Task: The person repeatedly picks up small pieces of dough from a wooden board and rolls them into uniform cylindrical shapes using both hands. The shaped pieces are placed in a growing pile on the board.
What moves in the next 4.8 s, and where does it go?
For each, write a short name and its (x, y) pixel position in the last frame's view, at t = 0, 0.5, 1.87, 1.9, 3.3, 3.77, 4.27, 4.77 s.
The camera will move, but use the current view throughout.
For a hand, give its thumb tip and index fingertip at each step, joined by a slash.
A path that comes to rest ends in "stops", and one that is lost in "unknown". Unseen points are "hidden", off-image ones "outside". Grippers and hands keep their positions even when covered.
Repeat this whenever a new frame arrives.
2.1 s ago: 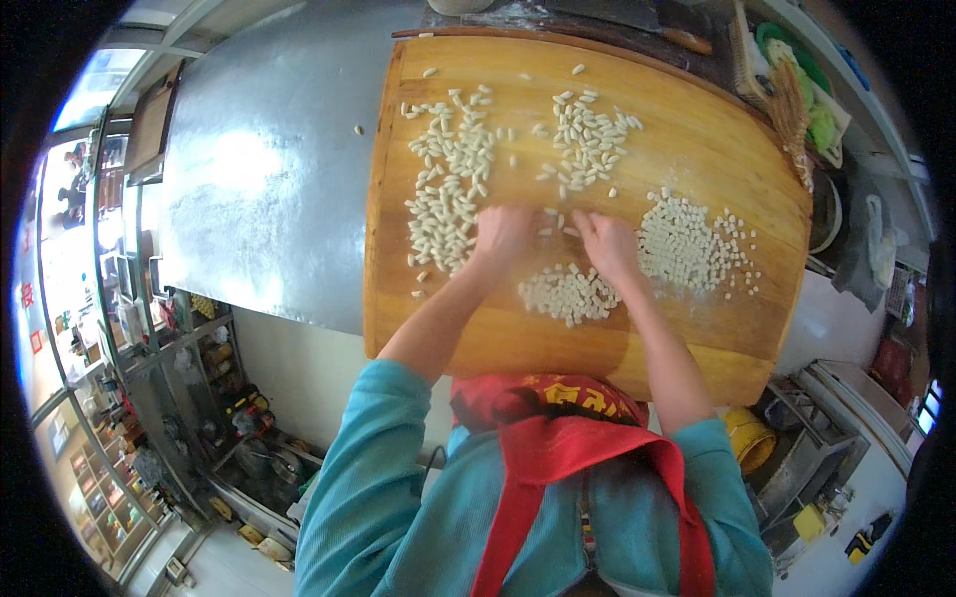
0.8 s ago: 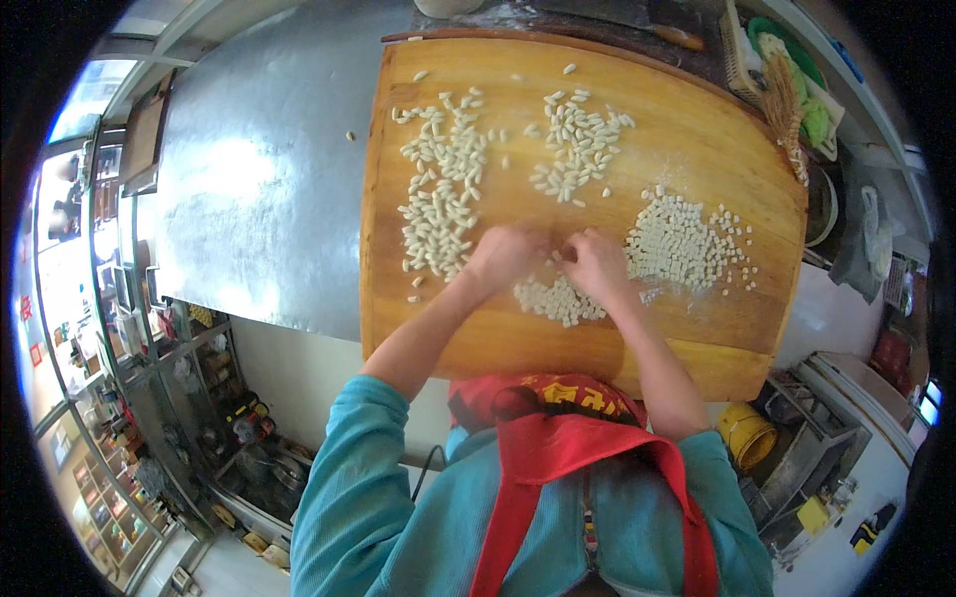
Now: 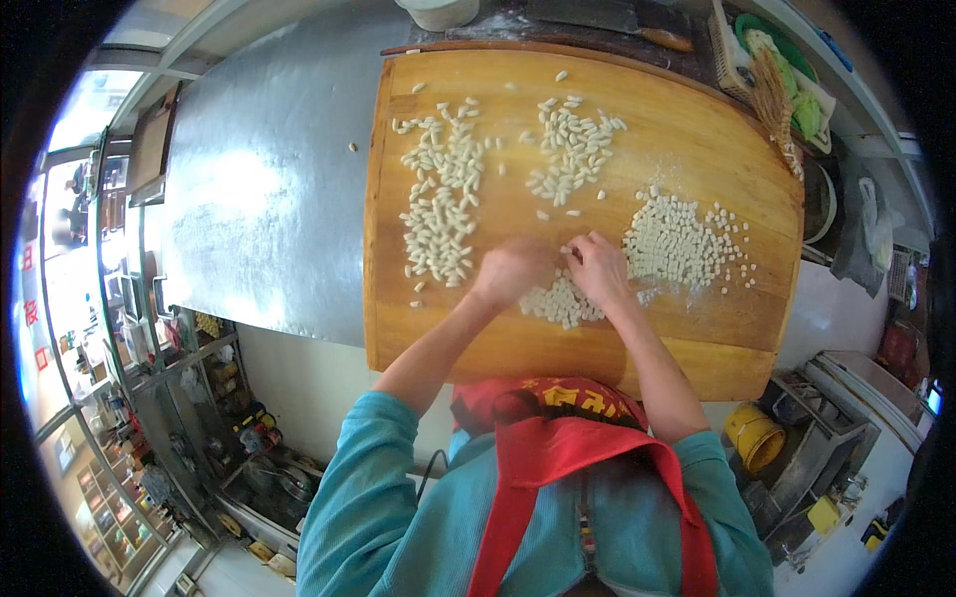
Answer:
left hand: (550, 269)/(545, 258) (546, 224)/(529, 228) (523, 286)/(536, 271) (524, 284)/(536, 269) (537, 284)/(544, 266) (539, 260)/(523, 253) (553, 270)/(547, 264) (536, 251)/(519, 246)
right hand: (570, 258)/(574, 248) (570, 260)/(572, 248) (562, 278)/(567, 270) stops

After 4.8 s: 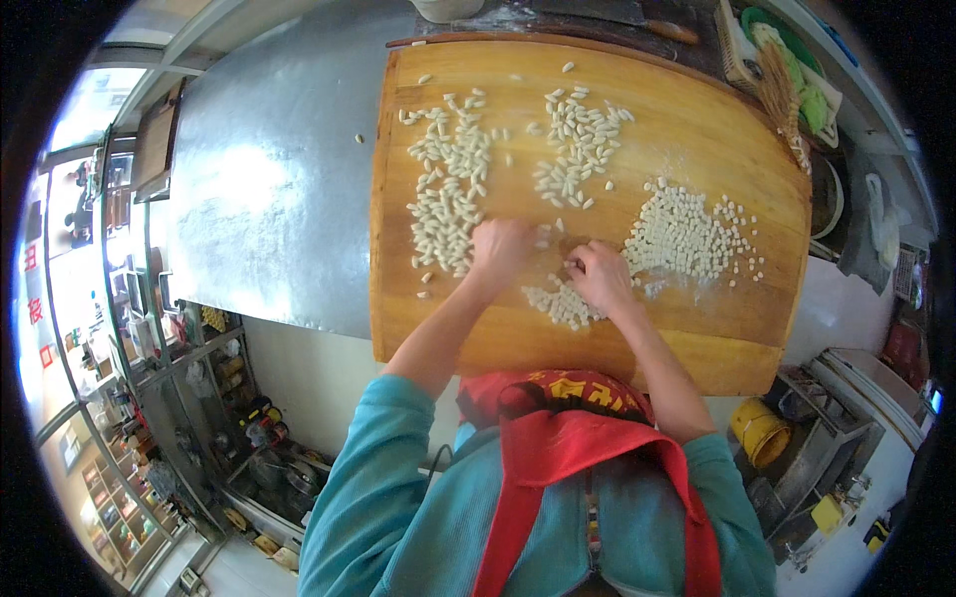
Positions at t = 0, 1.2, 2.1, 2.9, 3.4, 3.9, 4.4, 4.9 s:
left hand: (543, 240)/(525, 235) (540, 229)/(530, 228) (541, 262)/(543, 253) (541, 261)/(552, 244) (546, 269)/(540, 260) (555, 233)/(538, 232) (553, 265)/(556, 256) (543, 246)/(528, 238)
right hand: (570, 272)/(575, 259) (565, 221)/(583, 235) (556, 265)/(564, 261) (564, 253)/(569, 240) (571, 270)/(577, 264) (573, 270)/(578, 262) (569, 264)/(573, 260) (567, 246)/(590, 251)

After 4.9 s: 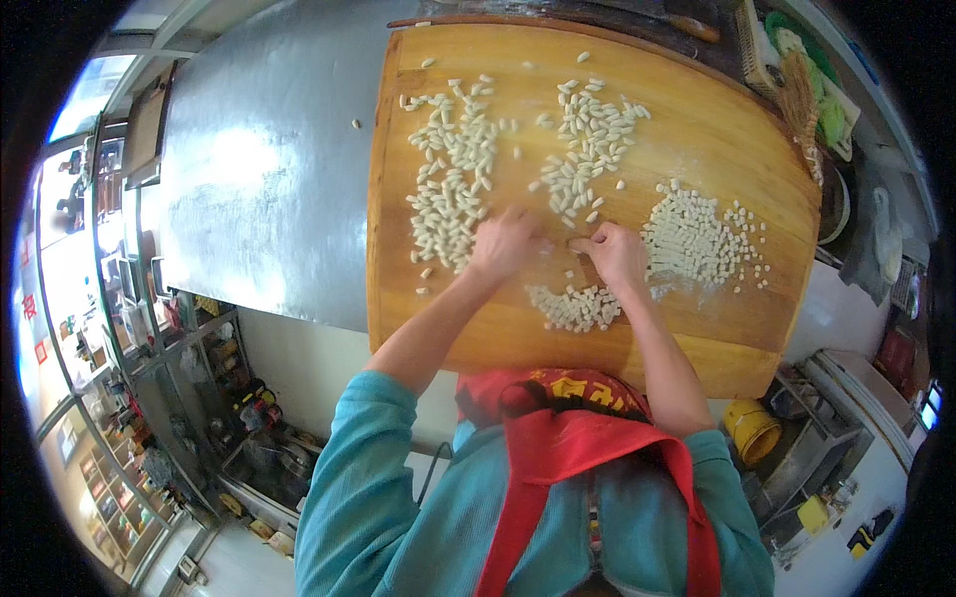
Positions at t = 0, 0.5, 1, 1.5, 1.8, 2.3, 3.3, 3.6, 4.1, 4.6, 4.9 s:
left hand: (548, 242)/(533, 233) (532, 265)/(541, 251) (539, 278)/(543, 266) (544, 252)/(536, 242) (546, 223)/(526, 219) (547, 274)/(549, 261) (552, 282)/(560, 268) (547, 279)/(548, 267) (547, 238)/(525, 238) (540, 289)/(540, 275) (538, 287)/(540, 275)
right hand: (573, 243)/(596, 249) (569, 259)/(569, 249) (572, 252)/(590, 258) (597, 219)/(609, 223) (598, 218)/(605, 221) (571, 264)/(570, 258) (578, 285)/(584, 277) (572, 261)/(579, 261) (576, 224)/(593, 240) (578, 279)/(579, 273) (579, 254)/(597, 259)

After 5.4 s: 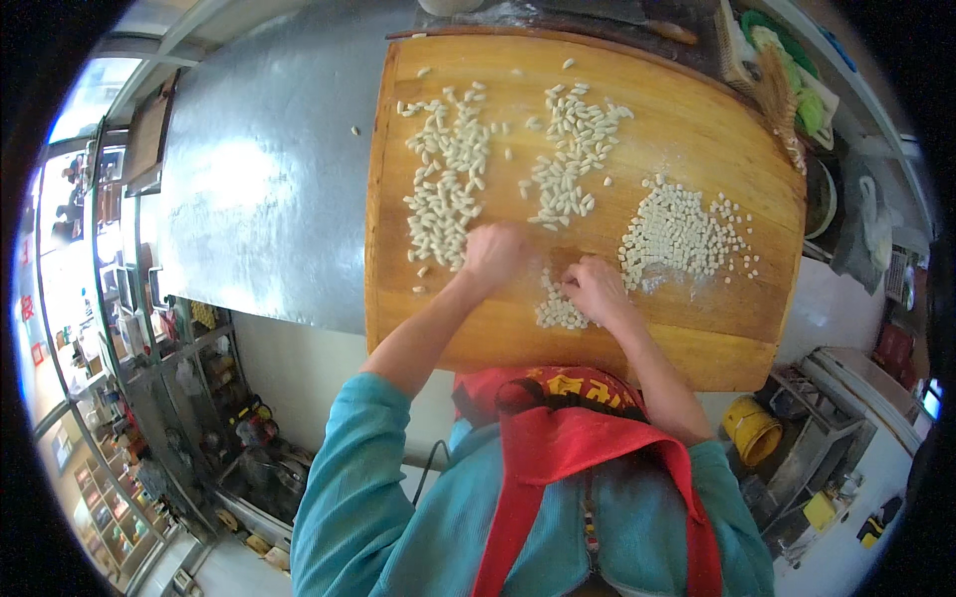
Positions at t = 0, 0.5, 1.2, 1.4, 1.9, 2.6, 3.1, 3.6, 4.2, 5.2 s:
left hand: (536, 250)/(519, 245) (542, 270)/(551, 260) (542, 250)/(522, 247) (548, 238)/(532, 236) (541, 282)/(546, 266) (544, 276)/(547, 263) (541, 259)/(526, 256) (549, 276)/(538, 266) (531, 294)/(531, 284) (528, 297)/(536, 285)
right hand: (566, 290)/(570, 281) (570, 269)/(572, 264) (567, 277)/(575, 275) (572, 277)/(575, 273) (568, 274)/(580, 270) (552, 261)/(551, 256) (569, 259)/(587, 261) (568, 266)/(566, 257) (568, 279)/(571, 272) (560, 288)/(562, 281)

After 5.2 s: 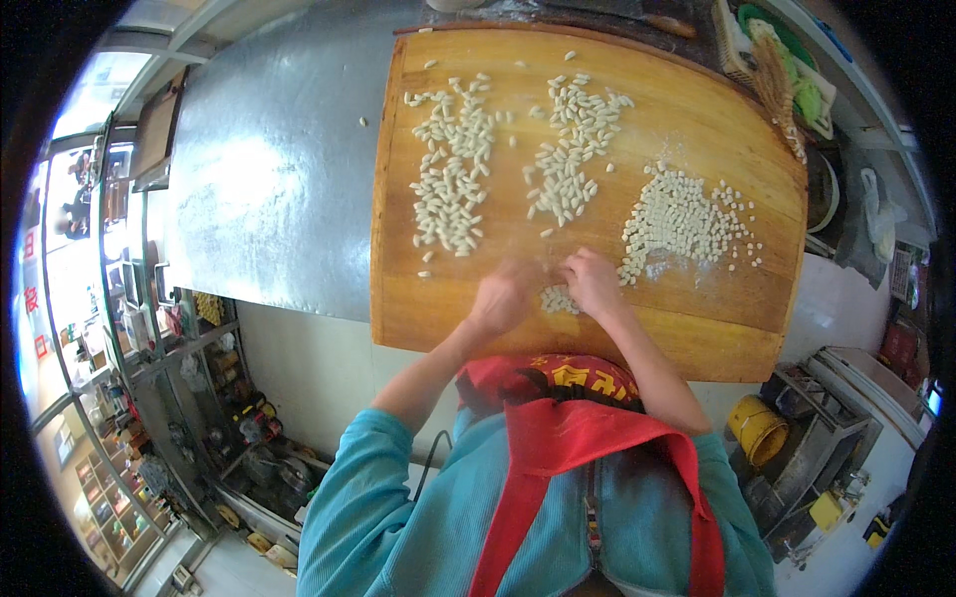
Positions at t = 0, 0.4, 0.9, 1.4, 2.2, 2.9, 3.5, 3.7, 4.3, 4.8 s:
left hand: (531, 283)/(540, 271) (541, 297)/(546, 283) (536, 262)/(519, 259) (542, 297)/(546, 283) (527, 253)/(512, 256) (543, 276)/(545, 269) (532, 284)/(529, 279) (527, 299)/(524, 292) (525, 269)/(518, 271) (529, 288)/(526, 281)
right hand: (564, 275)/(566, 269) (570, 243)/(585, 252) (561, 299)/(562, 291) (568, 288)/(569, 282) (570, 283)/(572, 273) (561, 276)/(564, 270) (566, 278)/(569, 273) (570, 281)/(576, 274) (567, 249)/(578, 252) (558, 290)/(565, 286)

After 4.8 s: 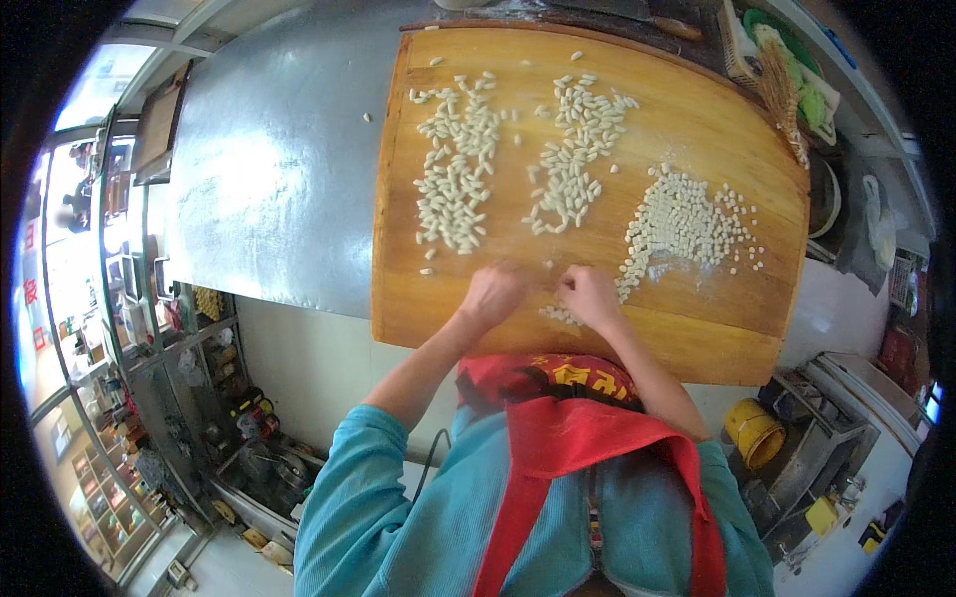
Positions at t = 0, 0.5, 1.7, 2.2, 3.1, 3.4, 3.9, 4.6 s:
left hand: (529, 288)/(526, 281) (531, 251)/(510, 251) (532, 272)/(529, 263) (525, 290)/(520, 282) (554, 286)/(551, 281) (524, 284)/(524, 278) (532, 251)/(523, 258) (546, 320)/(559, 303)
right hand: (559, 290)/(565, 287) (575, 288)/(570, 286) (562, 296)/(564, 284) (559, 294)/(562, 285) (560, 288)/(562, 282) (567, 276)/(578, 273) (566, 236)/(577, 255) (552, 266)/(553, 264)

